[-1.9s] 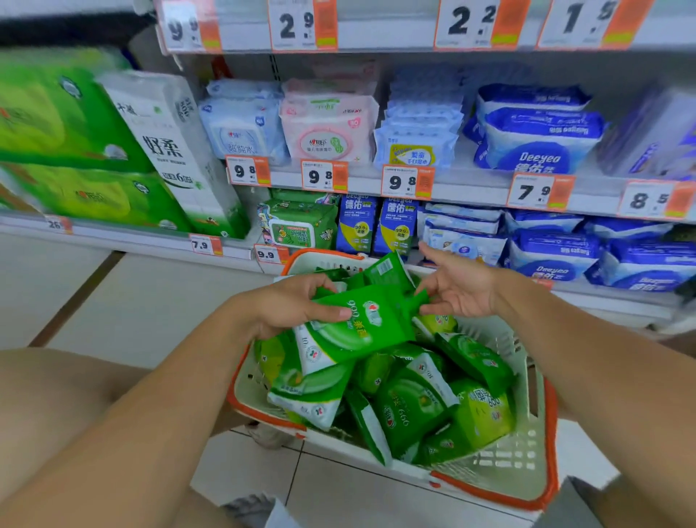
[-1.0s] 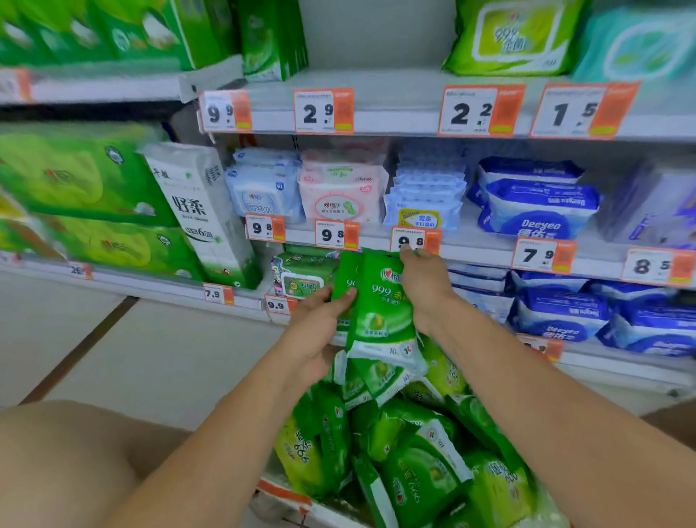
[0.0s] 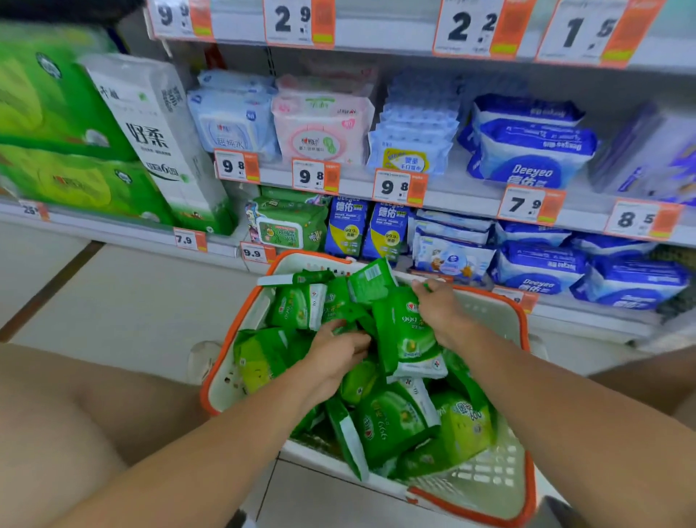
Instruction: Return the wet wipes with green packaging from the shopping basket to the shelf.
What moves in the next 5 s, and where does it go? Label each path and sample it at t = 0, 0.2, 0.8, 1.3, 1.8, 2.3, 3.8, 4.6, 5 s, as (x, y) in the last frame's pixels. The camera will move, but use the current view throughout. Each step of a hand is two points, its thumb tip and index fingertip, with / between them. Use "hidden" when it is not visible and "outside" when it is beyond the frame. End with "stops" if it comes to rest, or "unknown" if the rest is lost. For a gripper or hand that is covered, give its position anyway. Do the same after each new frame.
bunch of small green wet wipe packs: (409, 332) (403, 336) (375, 314) (312, 120) outside outside hidden hidden outside
large lime-green wet wipe pack: (415, 328) (415, 328) (415, 328) (415, 328) (415, 328) (415, 328) (415, 328) (382, 347) (410, 216)
left hand: (370, 342)/(353, 326) (390, 319)/(382, 321) (392, 317)/(358, 291) outside (232, 15)/outside (232, 13)/outside (316, 397)/(331, 366) (349, 314)/(335, 284) (378, 239)/(359, 229)
right hand: (412, 279)/(420, 282) (404, 277)/(402, 290) (381, 239)/(370, 263) (280, 125)/(269, 127) outside outside (352, 383)/(356, 352) (368, 330)/(386, 302) (457, 178)/(449, 178)

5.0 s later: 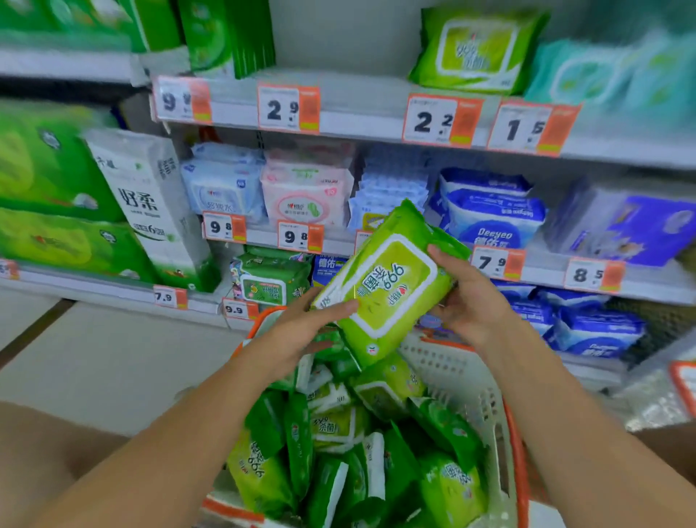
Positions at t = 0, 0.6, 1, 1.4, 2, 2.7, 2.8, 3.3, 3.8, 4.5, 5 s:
large lime-green wet wipe pack: (389, 283) (504, 85) (470, 59) (477, 77) (463, 58) hidden hidden hidden outside stops
large lime-green wet wipe pack: (448, 488) (448, 488) (448, 488) (448, 488) (448, 488) (448, 488) (448, 488) (410, 507) (450, 234) (493, 49) (481, 61)
left hand: (361, 302)/(343, 289) (455, 51)/(433, 71) (426, 121)/(401, 115) (421, 126)/(388, 96) (427, 122)/(416, 64) (398, 284)/(398, 266) (401, 363)/(397, 354) (376, 475)/(381, 412) (407, 207)/(437, 210) (457, 57)/(434, 62) (449, 65)/(420, 38)
right hand: (429, 247)/(422, 245) (500, 60)/(487, 63) (462, 34)/(449, 7) (465, 58)/(480, 56) (440, 75)/(442, 3) (424, 220)/(425, 234) (399, 313)/(408, 323) outside/(401, 451) (469, 158)/(436, 196) (499, 64)/(474, 2) (462, 53)/(458, 0)

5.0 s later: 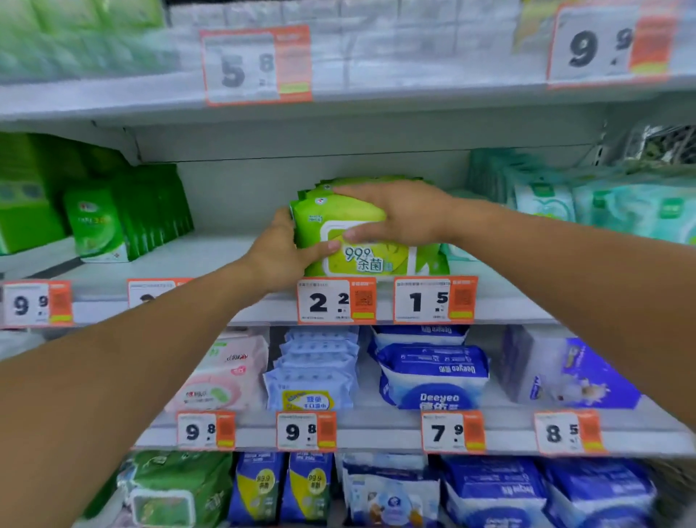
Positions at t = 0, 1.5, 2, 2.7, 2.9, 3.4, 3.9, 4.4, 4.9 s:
large lime-green wet wipe pack: (364, 240) hidden hidden (420, 231) stops
bunch of small green wet wipe packs: hidden outside outside (217, 362) (236, 366) (185, 401) (262, 327) (229, 366) (180, 422)
small green wet wipe pack: hidden hidden outside (108, 410) (99, 382) (73, 407) (60, 399) (86, 402) (77, 403)
left hand: (336, 241)/(307, 215) outside outside (115, 382)/(131, 372) (111, 368)/(131, 350) (97, 381)/(138, 361) (112, 372)/(127, 364) (133, 387)/(147, 378) (118, 394)/(123, 383)
right hand: (342, 234)/(334, 185) outside outside (210, 363)/(207, 347) (232, 359)/(230, 348) (182, 395)/(179, 386) (255, 331)/(257, 306) (231, 366)/(272, 344) (160, 426)/(234, 406)

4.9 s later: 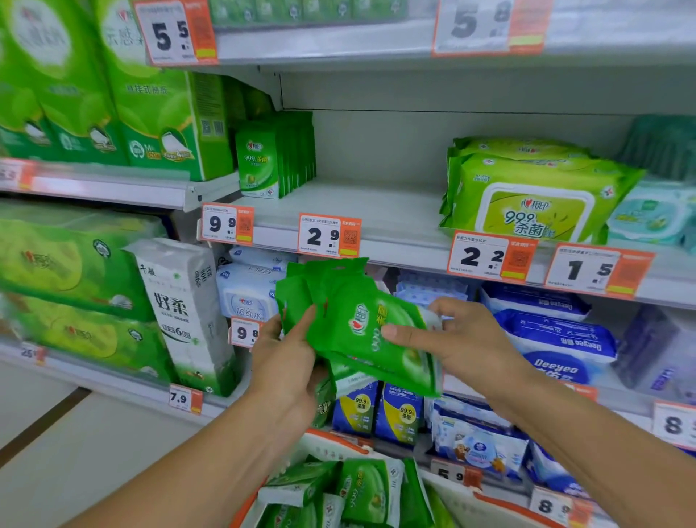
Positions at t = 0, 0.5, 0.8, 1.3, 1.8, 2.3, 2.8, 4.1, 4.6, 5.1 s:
bunch of small green wet wipe packs: (375, 332) (388, 344) (459, 306) (376, 348) (333, 317) (275, 130) (238, 172) (238, 179) (243, 156) (237, 157)
small green wet wipe pack: (294, 303) (299, 306) (310, 316) (313, 330) (277, 283) (200, 235) (170, 234) (229, 152) (240, 169) (234, 170)
left hand: (329, 301)/(316, 295) (322, 303)/(326, 298) (331, 296)/(329, 292) (326, 306)/(333, 311) (307, 290)/(289, 271) (194, 241)/(202, 244) (189, 255)/(174, 238) (216, 227)/(195, 194) (219, 234)/(197, 202) (231, 238)/(210, 208)
right hand: (380, 329)/(417, 329) (405, 329)/(385, 334) (494, 307)/(443, 305) (388, 332)/(371, 324) (326, 305)/(314, 305) (282, 130)/(278, 142) (221, 189)/(267, 178) (222, 170)/(243, 162) (228, 161)/(285, 152) (223, 158)/(266, 162)

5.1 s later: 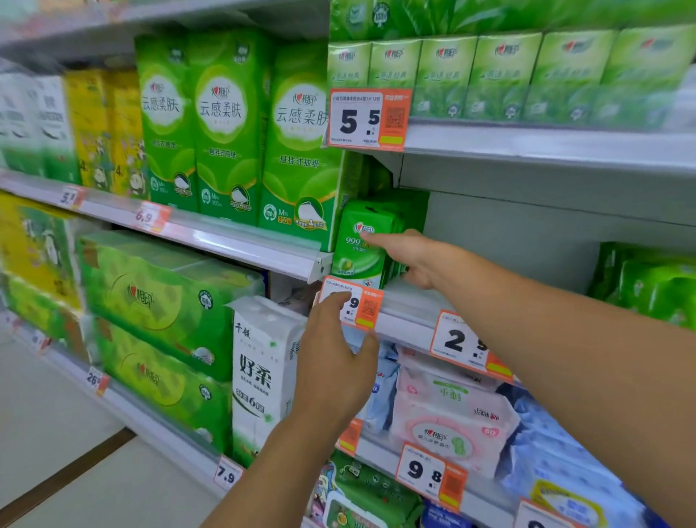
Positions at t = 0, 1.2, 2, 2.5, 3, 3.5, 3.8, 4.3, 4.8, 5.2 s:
bunch of small green wet wipe packs: hidden outside outside outside outside outside outside (318, 334) (301, 299) (452, 226)
small green wet wipe pack: hidden hidden outside outside outside outside outside (456, 245) (357, 242) (381, 246)
left hand: (371, 330)/(352, 290) outside outside outside outside outside outside (333, 323)/(326, 316) (306, 288)/(294, 278) (398, 218)/(372, 221)
right hand: (361, 234)/(391, 240) outside outside outside outside outside outside (455, 222)/(456, 210) (347, 258)/(383, 243) (440, 228)/(438, 233)

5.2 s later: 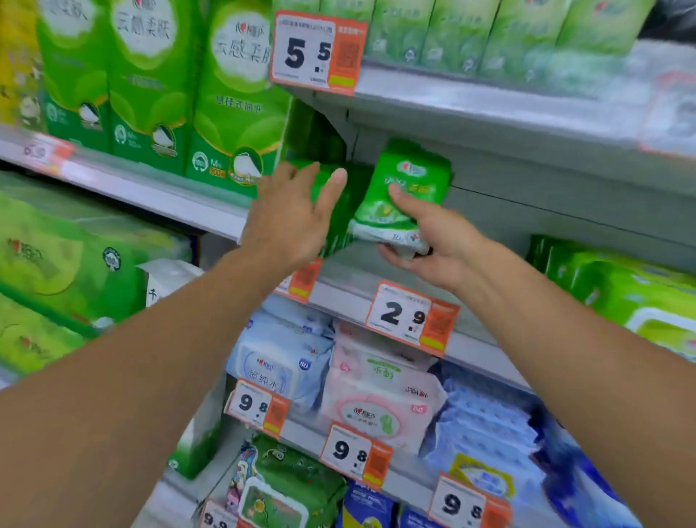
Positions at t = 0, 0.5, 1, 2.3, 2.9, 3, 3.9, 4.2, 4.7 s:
bunch of small green wet wipe packs: (400, 198) (393, 214) (384, 206) hidden hidden hidden (389, 204) stops
small green wet wipe pack: (321, 201) (306, 198) (299, 198) hidden hidden hidden (305, 205) stops
large lime-green wet wipe pack: hidden hidden hidden outside outside outside hidden (554, 249) (471, 246)
left hand: (343, 173)/(316, 180) (326, 239)/(290, 193) (333, 223)/(306, 224) outside outside outside (610, 330)/(556, 329) (465, 285)/(437, 264) (422, 306)/(392, 293)
right hand: (387, 193)/(385, 201) (386, 229)/(400, 226) (379, 232)/(398, 231) outside outside outside outside/(669, 394) (483, 280)/(484, 180) (475, 259)/(474, 221)

